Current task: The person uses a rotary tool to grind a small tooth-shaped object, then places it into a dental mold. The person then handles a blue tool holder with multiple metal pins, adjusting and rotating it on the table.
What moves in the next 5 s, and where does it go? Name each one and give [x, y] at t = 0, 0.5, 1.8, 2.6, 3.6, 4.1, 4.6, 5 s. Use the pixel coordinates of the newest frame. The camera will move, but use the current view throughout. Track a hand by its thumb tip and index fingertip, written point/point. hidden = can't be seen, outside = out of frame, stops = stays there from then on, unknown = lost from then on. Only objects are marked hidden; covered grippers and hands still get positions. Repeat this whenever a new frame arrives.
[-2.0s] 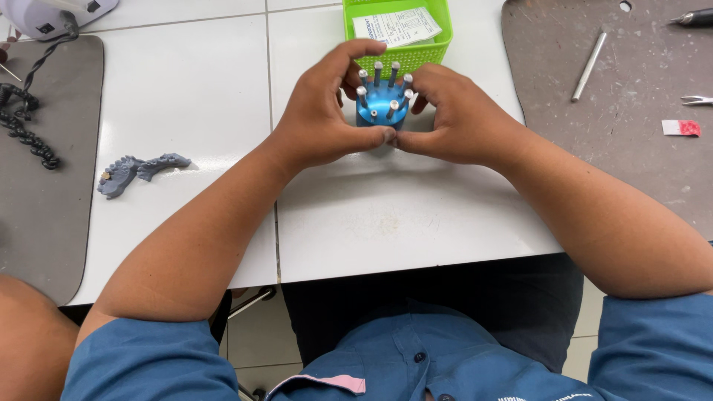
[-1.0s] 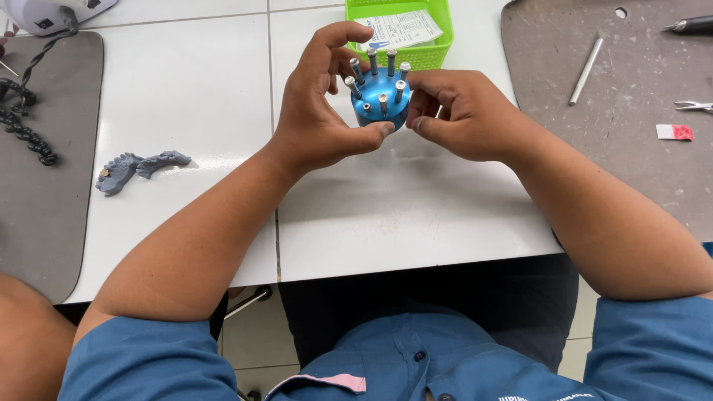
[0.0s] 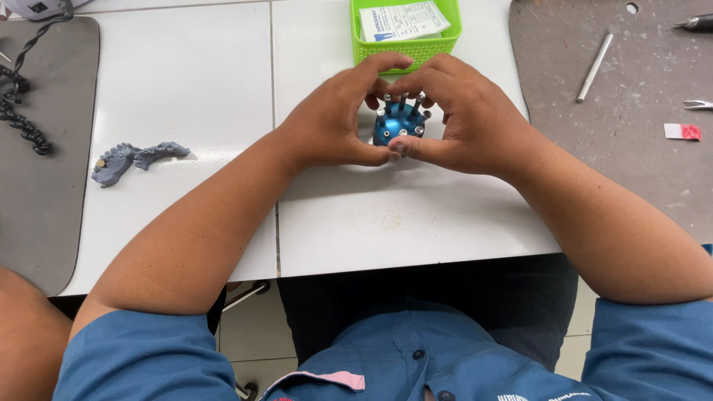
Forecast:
blue tool holder with metal pins: [398, 125] [400, 128] [411, 128] [419, 127] [410, 138] stops
small thin metal bur: [387, 134] [398, 134] [411, 134] hidden [425, 145] [406, 148] stops
left hand: [396, 153]/[405, 60] [371, 97]/[376, 40] [379, 90]/[390, 55] [389, 100]/[395, 70] [392, 129]/[398, 108] [373, 101]/[394, 78] [398, 129]/[393, 68] [391, 116]/[391, 76]
right hand: [396, 150]/[396, 93] [405, 147]/[396, 77] [437, 140]/[398, 93] [424, 130]/[424, 85] [426, 113]/[427, 102] [458, 86]/[431, 45] [402, 142]/[411, 69] [411, 158]/[411, 144]

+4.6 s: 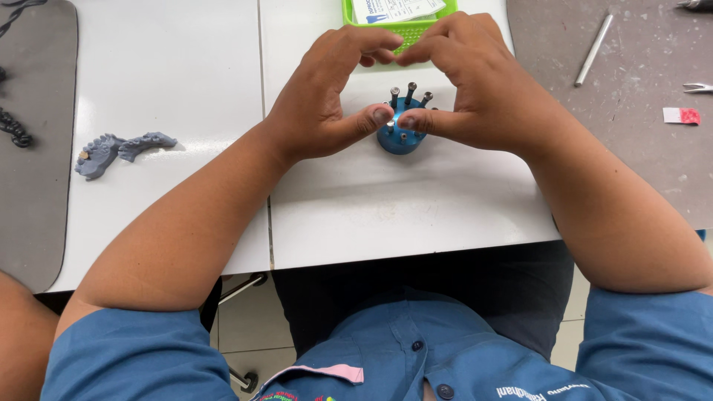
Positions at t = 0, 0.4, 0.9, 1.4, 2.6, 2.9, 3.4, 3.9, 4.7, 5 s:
small thin metal bur: [403, 137] [404, 138] [429, 86] [407, 98] [416, 118] [412, 132] [411, 137] [407, 136] [401, 135] [401, 135]
left hand: [395, 116]/[390, 50] [388, 102]/[389, 59] [398, 104]/[394, 68] [403, 105]/[390, 103] [379, 99]/[381, 96] [386, 110]/[387, 107] [388, 116]/[391, 110] [385, 111]/[394, 99] [394, 101]/[400, 34] [398, 104]/[397, 41]
right hand: [400, 130]/[409, 52] [409, 146]/[409, 132] [433, 85]/[440, 74] [409, 107]/[423, 92] [424, 121]/[433, 112] [422, 132]/[423, 127] [423, 139]/[422, 132] [413, 136]/[414, 118] [408, 128]/[415, 26] [470, 74]/[433, 5]

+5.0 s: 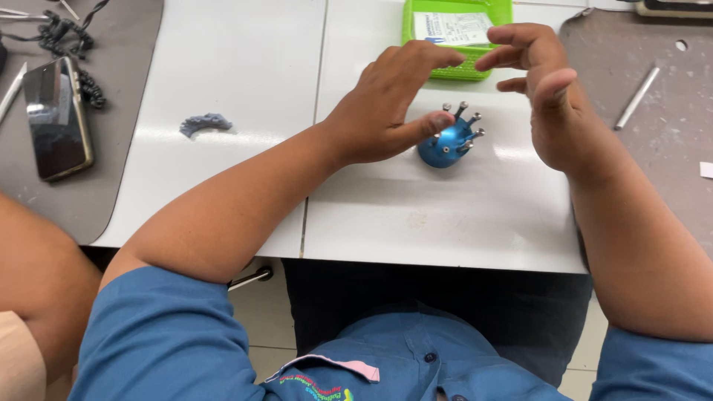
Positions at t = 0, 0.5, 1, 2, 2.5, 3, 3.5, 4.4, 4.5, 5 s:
small thin metal bur: [446, 150] [446, 150] [446, 150] [446, 150] [446, 150] [446, 150] [433, 160] [432, 160] [432, 160] hidden
left hand: [448, 122]/[453, 65] [450, 117]/[451, 63] [446, 112]/[446, 63] [452, 129]/[432, 54] [429, 79]/[432, 57] [428, 77]/[427, 62] [438, 109]/[435, 84] [429, 83]/[433, 73] [438, 105]/[428, 75] [445, 159]/[450, 82]
right hand: [528, 102]/[494, 37] [494, 126]/[472, 56] [486, 140]/[471, 58] [527, 104]/[487, 53] [459, 145]/[467, 90] [460, 140]/[466, 115] [490, 120]/[443, 122] [473, 90]/[457, 93] [503, 65]/[461, 76] [462, 109]/[468, 84]

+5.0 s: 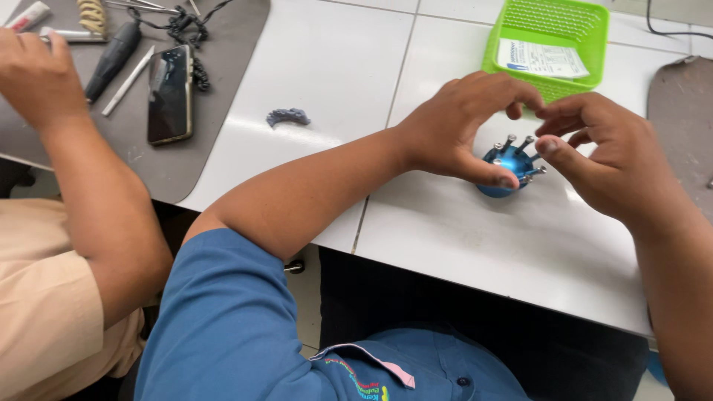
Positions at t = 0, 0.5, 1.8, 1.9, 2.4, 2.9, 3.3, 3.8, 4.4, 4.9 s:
left hand: [514, 188]/[533, 114] [512, 176]/[518, 138] [514, 170]/[524, 133] [514, 170]/[525, 132] [513, 171]/[522, 132] [515, 170]/[522, 134] [518, 168]/[515, 139] [514, 174]/[515, 141] [512, 180]/[492, 150] [513, 180]/[496, 156]
right hand: [539, 142]/[549, 118] [522, 179]/[534, 147] [539, 166]/[547, 130] [538, 166]/[545, 130] [537, 164]/[545, 131] [537, 176]/[544, 131] [527, 184]/[538, 142] [522, 181]/[529, 141] [524, 175]/[532, 148] [540, 160]/[535, 148]

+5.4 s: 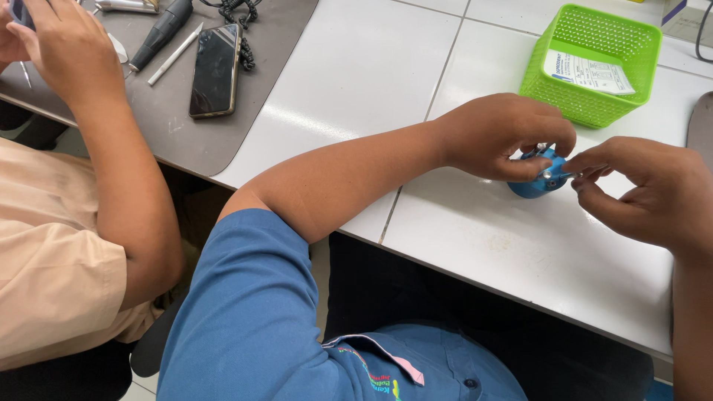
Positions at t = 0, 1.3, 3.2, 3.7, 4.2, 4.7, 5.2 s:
left hand: [544, 168]/[559, 155] [556, 166]/[564, 140] [556, 205]/[589, 139] [557, 198]/[570, 165] [562, 188]/[565, 162] [563, 186]/[580, 139] [561, 185]/[572, 148]
right hand: [577, 184]/[574, 166] [584, 177]/[589, 163] [573, 217]/[575, 205] unknown

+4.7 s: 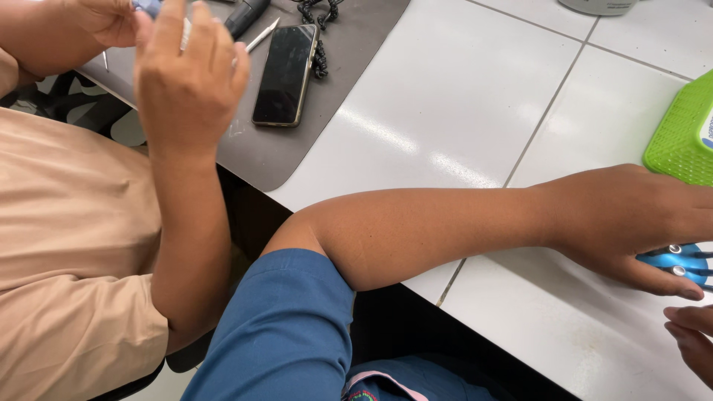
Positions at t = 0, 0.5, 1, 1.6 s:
right hand: [650, 310]/[654, 296] [647, 301]/[655, 294] [656, 294]/[663, 294] [650, 300]/[656, 295]

